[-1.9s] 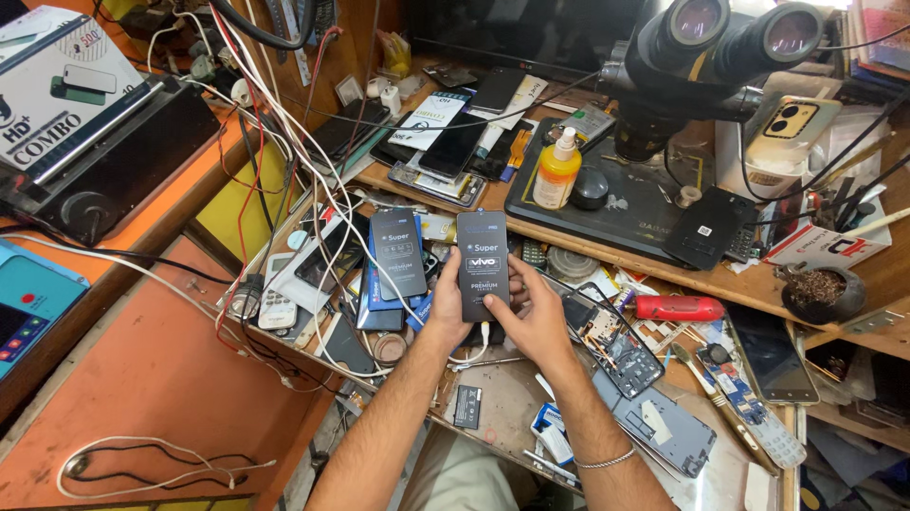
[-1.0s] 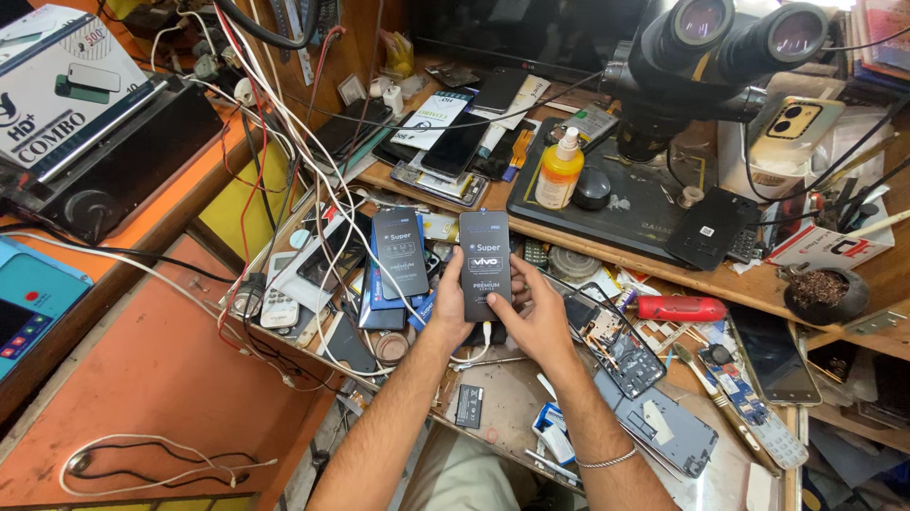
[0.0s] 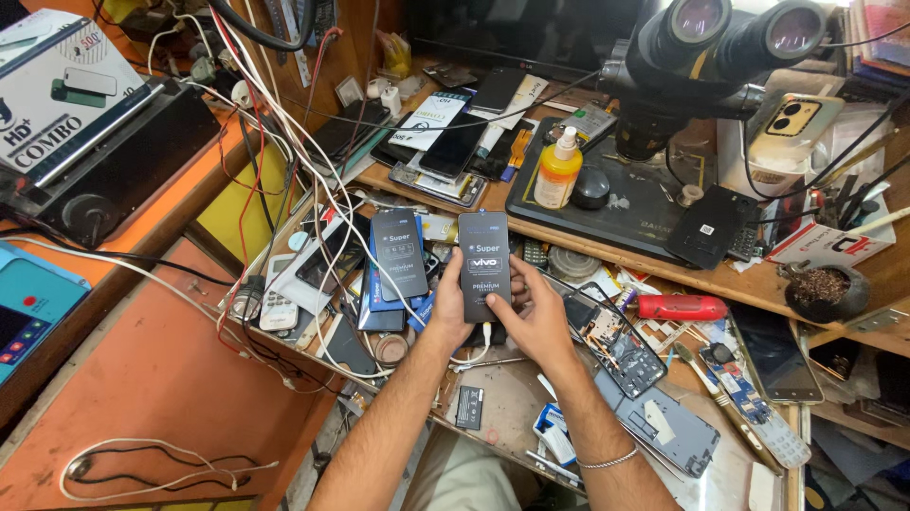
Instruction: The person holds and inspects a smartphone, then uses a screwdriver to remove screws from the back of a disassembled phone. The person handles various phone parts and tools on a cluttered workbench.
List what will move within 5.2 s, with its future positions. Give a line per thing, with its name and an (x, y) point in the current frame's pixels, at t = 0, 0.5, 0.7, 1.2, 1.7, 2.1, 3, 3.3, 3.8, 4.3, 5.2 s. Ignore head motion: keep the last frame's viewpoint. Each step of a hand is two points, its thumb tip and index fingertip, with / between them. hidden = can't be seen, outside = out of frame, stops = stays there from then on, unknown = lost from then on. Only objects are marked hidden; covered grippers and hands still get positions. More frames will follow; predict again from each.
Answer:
black smartphone with printed screen film: (483, 267) (484, 265) (484, 266) (484, 265) (485, 266) (484, 263) (485, 267) (485, 267) (489, 265) (509, 279) (478, 260)
left hand: (454, 248)/(505, 255) (453, 247)/(506, 257) (455, 248)/(506, 255) (453, 246)/(505, 254) (455, 247)/(506, 254) (453, 245)/(507, 255) (454, 247)/(508, 258) (453, 249)/(503, 252) (459, 248)/(508, 254) (479, 255)/(527, 269) (441, 247)/(496, 247)
right hand: (489, 298)/(508, 254) (490, 299)/(509, 255) (489, 299)/(510, 254) (490, 299)/(509, 253) (490, 298)/(511, 253) (492, 298)/(511, 254) (493, 300)/(512, 254) (491, 299)/(510, 256) (494, 299)/(513, 256) (554, 260)/(541, 256) (504, 304)/(496, 294)

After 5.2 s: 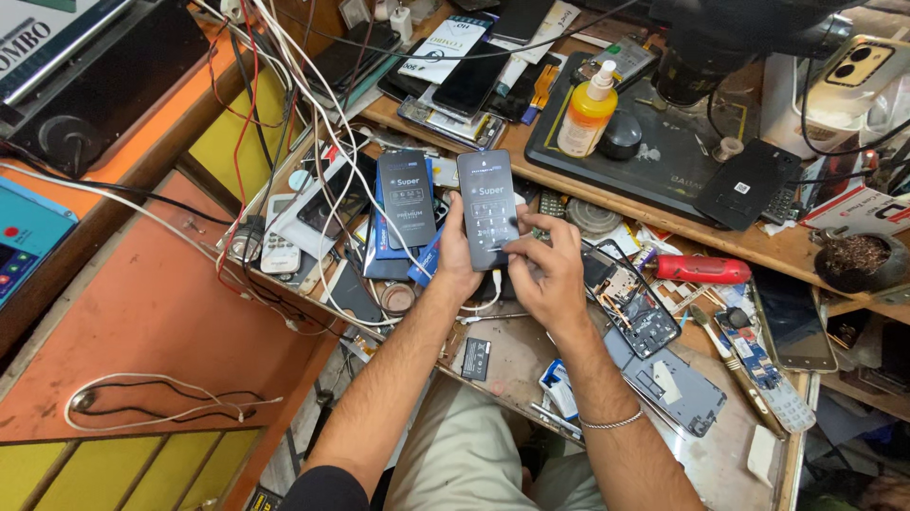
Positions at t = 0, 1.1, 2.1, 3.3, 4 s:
right hand: (517, 258)/(509, 247) (534, 242)/(524, 233) (498, 262)/(503, 222) (501, 256)/(503, 229) (498, 259)/(500, 236)

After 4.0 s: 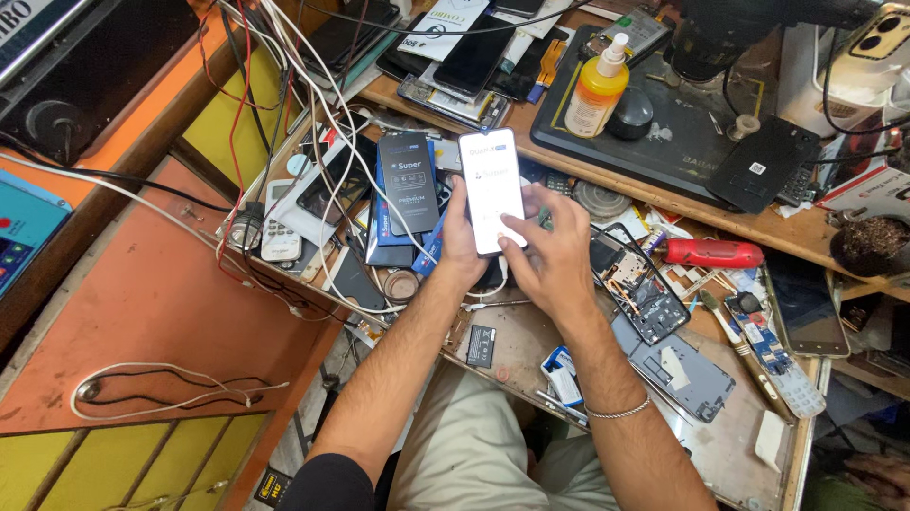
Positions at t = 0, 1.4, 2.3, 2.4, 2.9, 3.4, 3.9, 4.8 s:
right hand: (503, 243)/(504, 218) (521, 237)/(535, 201) (523, 231)/(535, 206) (523, 233)/(536, 206) (518, 245)/(533, 202) (525, 234)/(538, 204) (527, 232)/(539, 205) (521, 248)/(535, 201)

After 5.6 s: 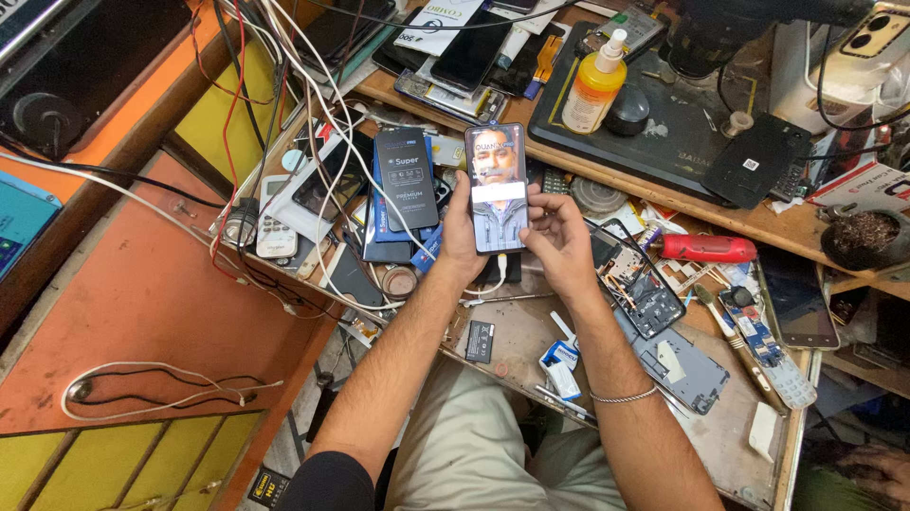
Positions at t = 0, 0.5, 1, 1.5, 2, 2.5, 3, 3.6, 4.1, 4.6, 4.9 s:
right hand: (521, 232)/(531, 199) (509, 246)/(509, 231) (541, 218)/(549, 190) (513, 245)/(509, 231) (524, 235)/(520, 214) (505, 238)/(511, 201) (504, 239)/(512, 207) (497, 246)/(503, 214) (487, 255)/(492, 220) (507, 241)/(530, 191) (509, 242)/(538, 188)

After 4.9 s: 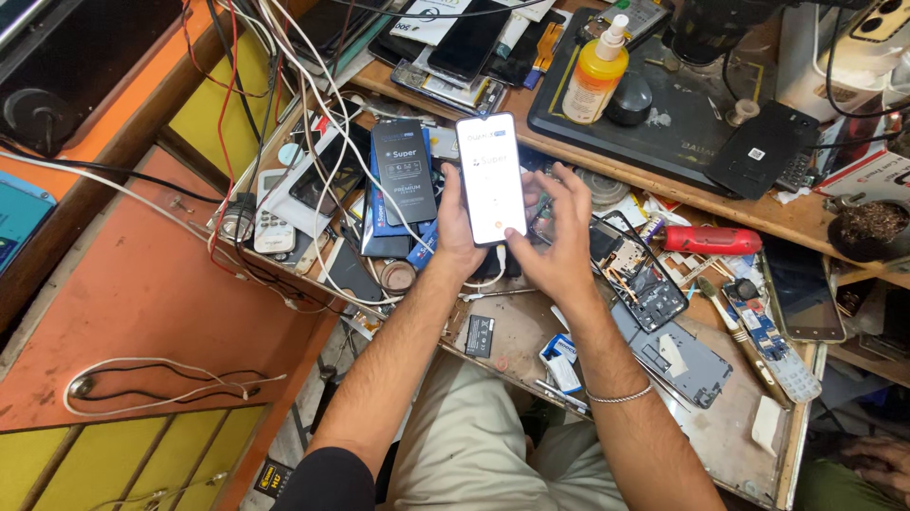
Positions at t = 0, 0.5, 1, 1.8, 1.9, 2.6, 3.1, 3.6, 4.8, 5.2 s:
black smartphone with printed screen film: (492, 179) (498, 180) (518, 201) stops
left hand: (442, 165)/(511, 161) (454, 163)/(521, 166) (490, 171)/(538, 191) (495, 173)/(544, 196) stops
right hand: (511, 232)/(540, 176) (540, 207)/(555, 176) (554, 203)/(547, 206) stops

